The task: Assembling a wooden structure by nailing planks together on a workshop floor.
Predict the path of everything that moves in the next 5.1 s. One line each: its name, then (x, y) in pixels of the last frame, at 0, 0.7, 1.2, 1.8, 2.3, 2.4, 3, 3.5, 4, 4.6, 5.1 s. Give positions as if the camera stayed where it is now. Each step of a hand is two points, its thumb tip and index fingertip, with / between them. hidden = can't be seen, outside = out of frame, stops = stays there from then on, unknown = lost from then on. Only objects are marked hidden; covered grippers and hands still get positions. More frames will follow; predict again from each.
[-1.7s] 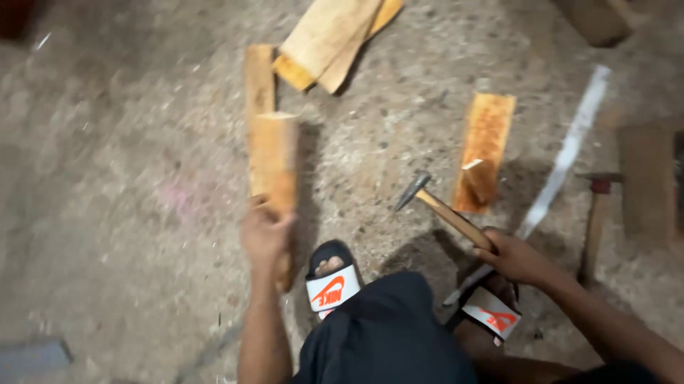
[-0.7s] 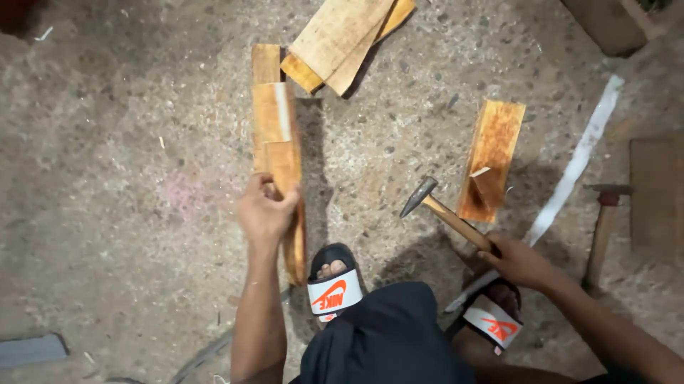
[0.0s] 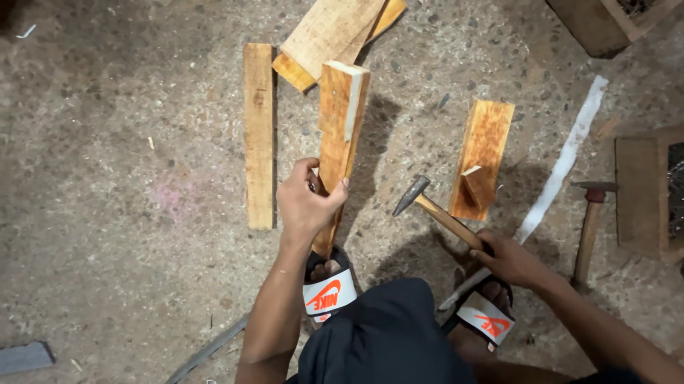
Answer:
narrow orange plank with a block nailed on: (337, 155) (375, 172) (442, 176) (438, 171) (445, 189) (445, 192) (438, 195) (394, 204) (387, 201) stops
wide pale tapered wooden panel: (329, 32) (329, 32) (329, 32) (336, 38) (351, 43) (354, 46) (376, 40) (397, 64) (392, 81) (392, 92) (393, 96)
left hand: (343, 180)/(316, 164) (380, 225)/(378, 191) (322, 71)/(299, 58) (331, 81)/(302, 88) (348, 93)/(322, 87) (347, 94)/(311, 85) (362, 80)/(365, 104) (373, 105)/(374, 129) (375, 126)/(374, 149) (375, 136)/(365, 154) (371, 136)/(371, 143)
right hand: (473, 253)/(481, 250) (451, 265)/(448, 235) (457, 274)/(457, 249) (453, 261)/(445, 245) (455, 241)/(437, 240) (458, 236)/(439, 233) (445, 246)/(434, 227) (403, 250)/(390, 227) (405, 253)/(404, 245) (423, 136)/(419, 131) (421, 142)/(418, 133)

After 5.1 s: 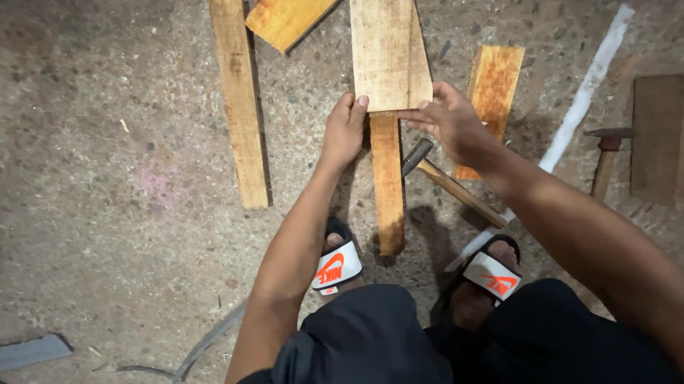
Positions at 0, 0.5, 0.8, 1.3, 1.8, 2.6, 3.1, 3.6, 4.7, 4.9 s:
narrow orange plank with a block nailed on: (387, 167) (387, 167) (387, 167) (387, 167) (388, 172) (369, 173) (381, 167) stops
wide pale tapered wooden panel: (388, 48) (387, 51) (385, 52) (387, 53) (387, 52) (388, 49) (387, 51) (385, 56) (366, 76) (292, 87)
left hand: (366, 97)/(366, 106) (361, 99)/(366, 105) (363, 100)/(364, 112) (365, 100)/(367, 110) (368, 104)/(364, 113) (367, 95)/(358, 107) (363, 101)/(354, 115) (367, 104)/(362, 115) (329, 123)/(338, 118) (274, 148)/(278, 140)
right hand: (422, 100)/(418, 89) (417, 104)/(414, 96) (417, 103)/(412, 94) (416, 105)/(414, 92) (393, 221)/(396, 216) (375, 211)/(369, 202) (405, 208)/(405, 194) (456, 202)/(459, 182) stops

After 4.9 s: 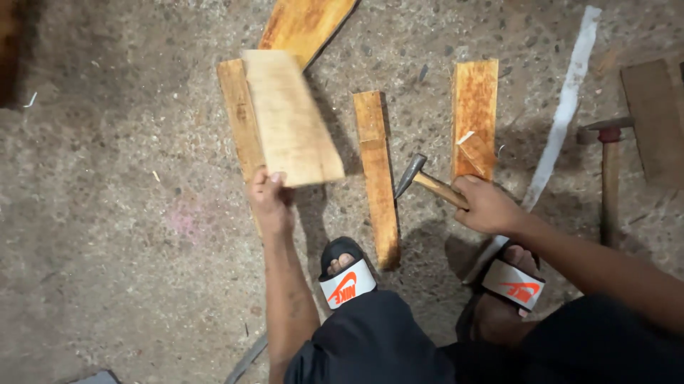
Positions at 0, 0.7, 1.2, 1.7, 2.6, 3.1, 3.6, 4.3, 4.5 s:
hammer with dark head and light wooden handle: (440, 190) (439, 187) (445, 192) (447, 200) (469, 196) stops
wide pale tapered wooden panel: (289, 121) (297, 89) stops
short yellow-orange rectangular board: (474, 119) (474, 119) (474, 119) (474, 119) (474, 119) (481, 121) (468, 83) (470, 93) (467, 80)
small orange-brown wooden block: (474, 153) (474, 153) (474, 153) (474, 153) (474, 152) (519, 141) (517, 79) (502, 95) (513, 97)
left hand: (277, 175)/(280, 168) (257, 173)/(267, 174) (288, 166)/(295, 179) (324, 153)/(335, 162) (434, 82)/(423, 111) (476, 112)/(490, 113) (470, 112)/(452, 88) (487, 135)/(483, 132) (472, 122)/(468, 119)
right hand: (458, 212)/(456, 193) (459, 212)/(455, 192) (459, 217)/(460, 198) (489, 239)/(488, 224) (479, 174)/(491, 152) (533, 151)/(514, 147) (531, 89)/(511, 86) (502, 115)/(516, 89) (525, 107)/(510, 95)

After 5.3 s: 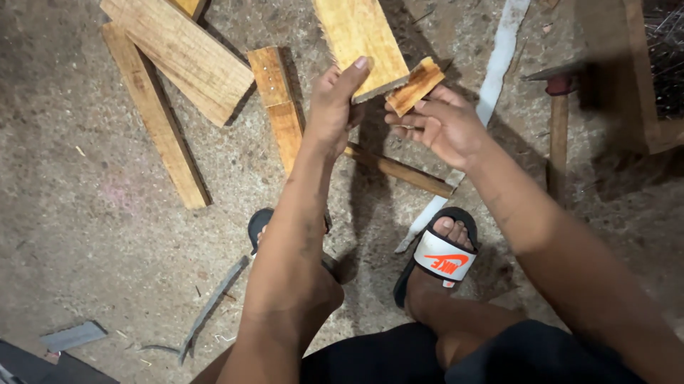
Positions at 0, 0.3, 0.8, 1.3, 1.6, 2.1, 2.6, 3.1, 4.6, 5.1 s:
short yellow-orange rectangular board: (360, 37) (369, 43) (376, 49) (369, 59) (369, 66) (368, 58) (376, 70) (381, 67) (385, 70) (380, 67)
small orange-brown wooden block: (415, 86) (408, 108) (416, 93) (398, 104) (398, 116) (396, 112) (395, 108) (393, 104) hidden hidden
left hand: (362, 59)/(369, 69) (371, 65)/(378, 77) (376, 72)/(386, 85) (369, 77)/(376, 83) (377, 95)/(376, 101) (376, 93)/(377, 103) (381, 121)/(374, 104) (380, 113)/(372, 96) (386, 108)/(378, 102) (385, 110)/(379, 97)
right hand: (418, 102)/(406, 89) (407, 119)/(405, 99) (400, 117)/(415, 72) (394, 112)/(397, 86) (397, 118)/(400, 92) (396, 98)/(404, 97) (405, 90)/(404, 88) (407, 77)/(405, 74) (409, 87)/(411, 86) (405, 87)/(408, 84)

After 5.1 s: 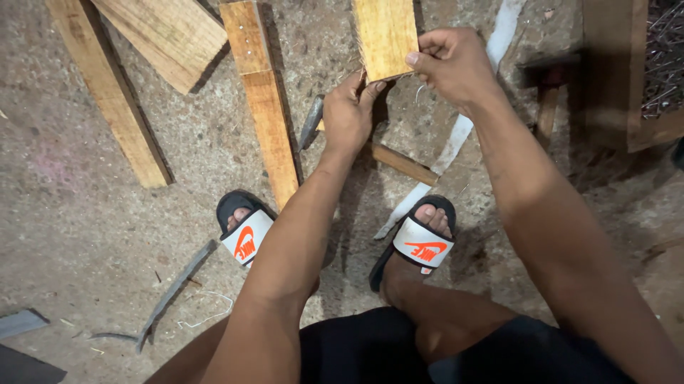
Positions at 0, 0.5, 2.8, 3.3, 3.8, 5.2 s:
hammer with dark head and light wooden handle: (378, 153) (378, 153) hidden (498, 146) (500, 143) (444, 118)
left hand: (382, 82)/(377, 66) (384, 84)/(376, 70) outside (347, 24)/(354, 39) (391, 66)/(391, 59) (404, 82)/(403, 74)

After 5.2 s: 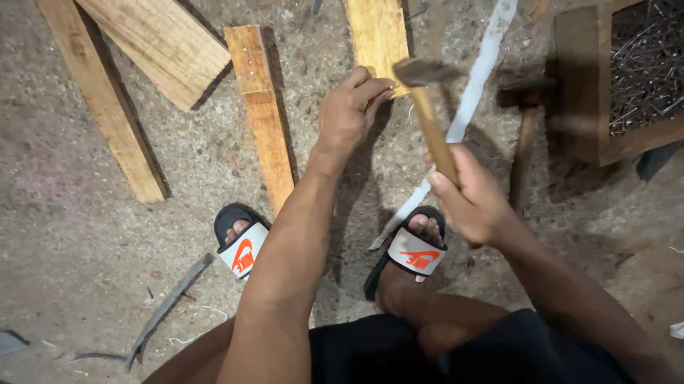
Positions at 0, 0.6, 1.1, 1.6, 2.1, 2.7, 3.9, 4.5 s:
hammer with dark head and light wooden handle: (431, 126) (442, 130) (456, 126) (443, 136) (594, 161) (433, 130) (480, 119) (436, 134)
short yellow-orange rectangular board: (377, 37) (377, 37) (377, 37) (373, 52) (374, 49) (372, 46) (380, 46) (387, 55)
left hand: (390, 93)/(389, 85) (386, 96)/(386, 89) (376, 80)/(374, 77) (374, 61)/(362, 87) (377, 66)/(361, 86) (378, 72)/(359, 92) (380, 63)/(364, 80) (339, 64)/(343, 72)
right hand: (433, 175)/(429, 161) (435, 182)/(431, 167) (455, 176)/(447, 163) (447, 185)/(439, 170) (511, 203)/(488, 180) (450, 168)/(449, 161) (458, 161)/(455, 161) (438, 162)/(441, 173)

